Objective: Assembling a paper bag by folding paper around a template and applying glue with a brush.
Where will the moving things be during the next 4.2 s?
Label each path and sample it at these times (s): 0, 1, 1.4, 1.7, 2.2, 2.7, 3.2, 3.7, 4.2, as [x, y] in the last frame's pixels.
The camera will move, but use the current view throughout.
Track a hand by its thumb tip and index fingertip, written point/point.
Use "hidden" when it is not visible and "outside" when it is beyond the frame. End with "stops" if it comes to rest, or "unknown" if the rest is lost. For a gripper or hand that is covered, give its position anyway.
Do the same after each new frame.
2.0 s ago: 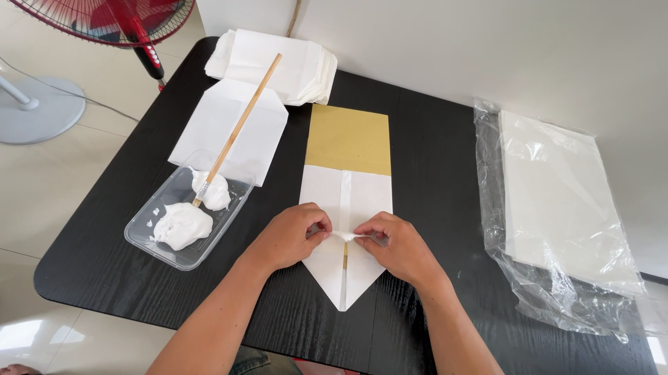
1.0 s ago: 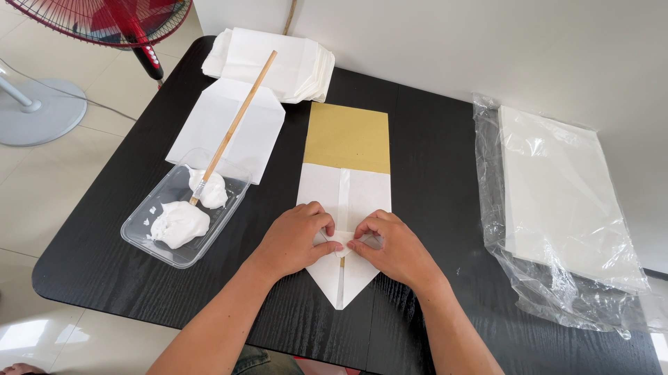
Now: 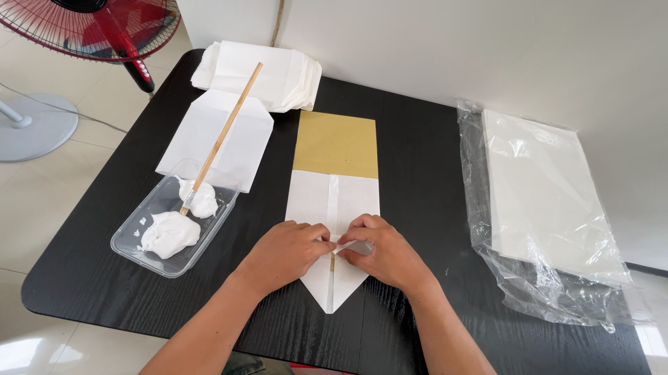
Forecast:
left hand: [322, 248]/[320, 255] [325, 249]/[322, 256] [326, 248]/[322, 255] [323, 253]/[317, 264] [329, 263]/[328, 261] [329, 253]/[329, 243] [332, 256]/[330, 242] [330, 268]/[331, 244] [317, 255]/[328, 225]
right hand: [343, 255]/[340, 246] [340, 257]/[340, 251] [343, 251]/[343, 247] [344, 258]/[343, 255] [340, 252]/[347, 252] [342, 254]/[349, 245] [316, 291]/[338, 242] [329, 290]/[341, 246] [350, 263]/[346, 245]

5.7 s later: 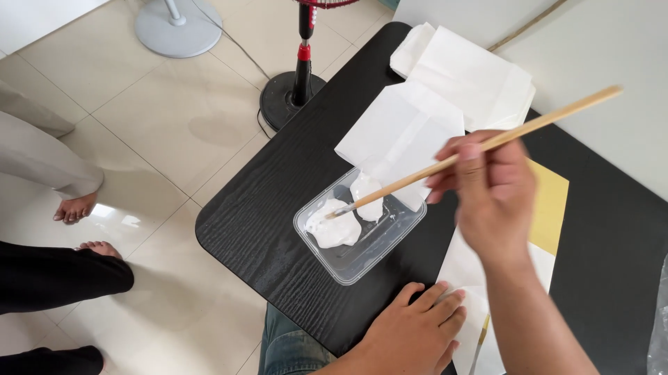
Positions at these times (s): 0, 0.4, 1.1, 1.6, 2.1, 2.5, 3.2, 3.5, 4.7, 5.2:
white paper bag on tan cardboard template: [501, 271] [511, 246] [518, 249] [507, 250] [508, 248] [502, 270] [507, 275] stops
wooden glue brush: [475, 151] [420, 159] [417, 170] [422, 179] [416, 166] [480, 176] outside outside outside outside
right hand: [470, 142]/[460, 150] [416, 150]/[412, 159] [427, 147]/[418, 162] [391, 189]/[389, 187] [415, 152]/[409, 163] [517, 151]/[497, 161] outside [651, 372]/outside outside [629, 374]/outside

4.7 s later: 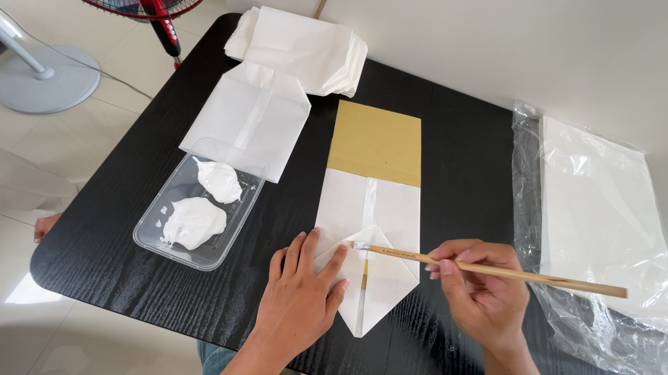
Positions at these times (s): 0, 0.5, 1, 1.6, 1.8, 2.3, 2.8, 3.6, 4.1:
wooden glue brush: [488, 270] [500, 263] [514, 269] [500, 255] [529, 257] [560, 252] [528, 248] [502, 246] [488, 242]
left hand: [345, 282]/[343, 247] [344, 281]/[343, 247] [345, 281]/[343, 248] [345, 281]/[344, 247] [345, 281]/[344, 248] [343, 288]/[365, 265] [349, 291]/[372, 265] stops
right hand: [447, 265]/[465, 262] [459, 255]/[480, 255] [471, 260]/[491, 259] [464, 247]/[484, 246] [490, 247]/[511, 247] [532, 244]/[551, 243] [492, 247]/[509, 242] [476, 241]/[494, 241] [461, 240]/[479, 239]

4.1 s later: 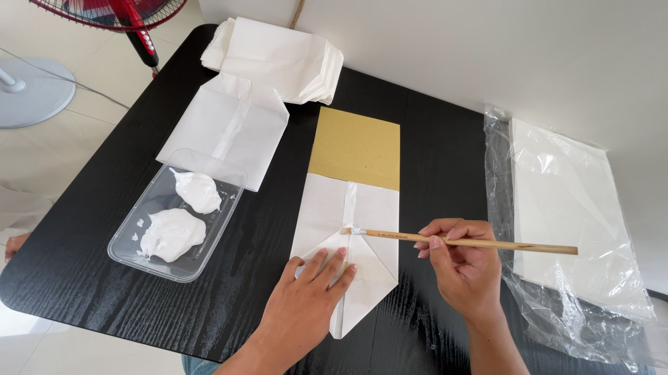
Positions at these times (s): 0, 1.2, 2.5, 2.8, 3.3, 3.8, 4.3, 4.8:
white paper bag on tan cardboard template: [349, 213] [348, 214] [349, 214] [349, 213] [349, 214] [347, 210] [330, 221] [341, 210]
wooden glue brush: [459, 242] [471, 245] [489, 247] [490, 247] [497, 248] [410, 217] [286, 153] [249, 153]
left hand: [331, 295]/[351, 269] [335, 294]/[353, 268] [335, 294]/[353, 268] [335, 296]/[353, 268] [335, 295]/[353, 268] [331, 290]/[349, 267] [318, 285]/[334, 262] [316, 283]/[329, 242]
right hand: [435, 240]/[451, 239] [447, 241]/[462, 242] [458, 239]/[474, 244] [460, 241]/[477, 246] [466, 240]/[482, 248] [377, 215]/[396, 214] [264, 144]/[281, 142] [234, 137]/[244, 142]

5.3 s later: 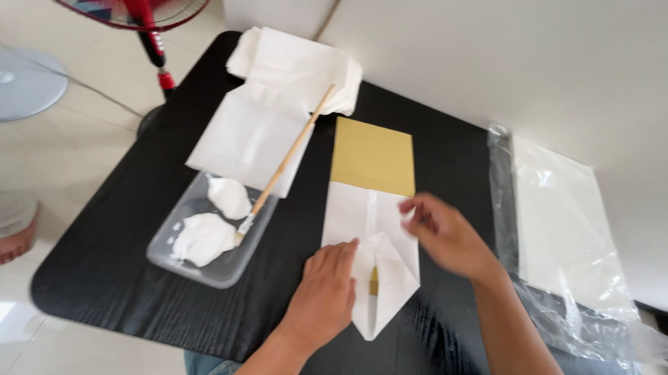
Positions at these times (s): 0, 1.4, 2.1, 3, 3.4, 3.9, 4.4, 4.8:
white paper bag on tan cardboard template: [373, 219] [380, 222] [378, 223] [382, 224] [381, 225] [384, 237] [385, 252] [386, 267]
left hand: [353, 280]/[357, 244] [350, 263]/[350, 271] [358, 294]/[371, 266] [356, 309]/[371, 267] [361, 330]/[371, 270] outside/[379, 301] outside/[372, 330] outside/[365, 360]
right hand: [404, 223]/[399, 211] [401, 277]/[391, 273] [379, 275]/[391, 272] [395, 293]/[379, 289] [407, 318]/[381, 284] [394, 353]/[390, 305] outside/[390, 325] outside/[382, 364]

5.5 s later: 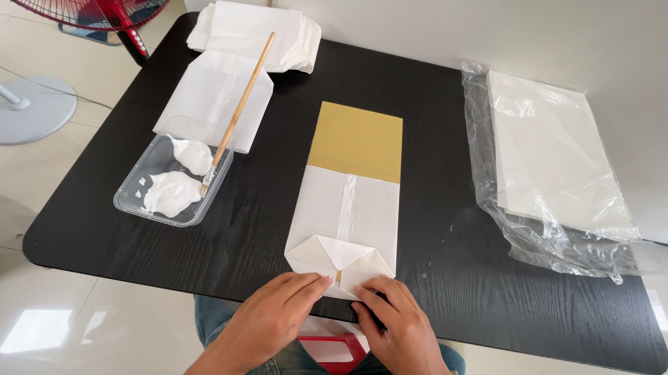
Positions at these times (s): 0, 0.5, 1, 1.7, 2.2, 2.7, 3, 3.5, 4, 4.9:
white paper bag on tan cardboard template: [348, 200] [348, 201] [350, 196] [350, 194] [351, 189] [351, 188] [350, 188] [354, 188] [362, 186] [342, 164]
left hand: [315, 300]/[330, 279] [309, 289]/[327, 268] [317, 293]/[326, 284] [315, 281]/[329, 251] [327, 273]/[331, 228] [330, 283]/[342, 245] [330, 267]/[342, 234] [335, 261]/[346, 227] [338, 251]/[345, 221] [332, 240]/[330, 199]
right hand: [357, 305]/[356, 295] [363, 300]/[359, 293] [364, 293]/[357, 281] [362, 292]/[355, 283] [356, 278]/[354, 273] [354, 289]/[349, 280] [355, 276]/[353, 265] [356, 269]/[355, 262] [353, 265]/[357, 260] [348, 227]/[357, 233]

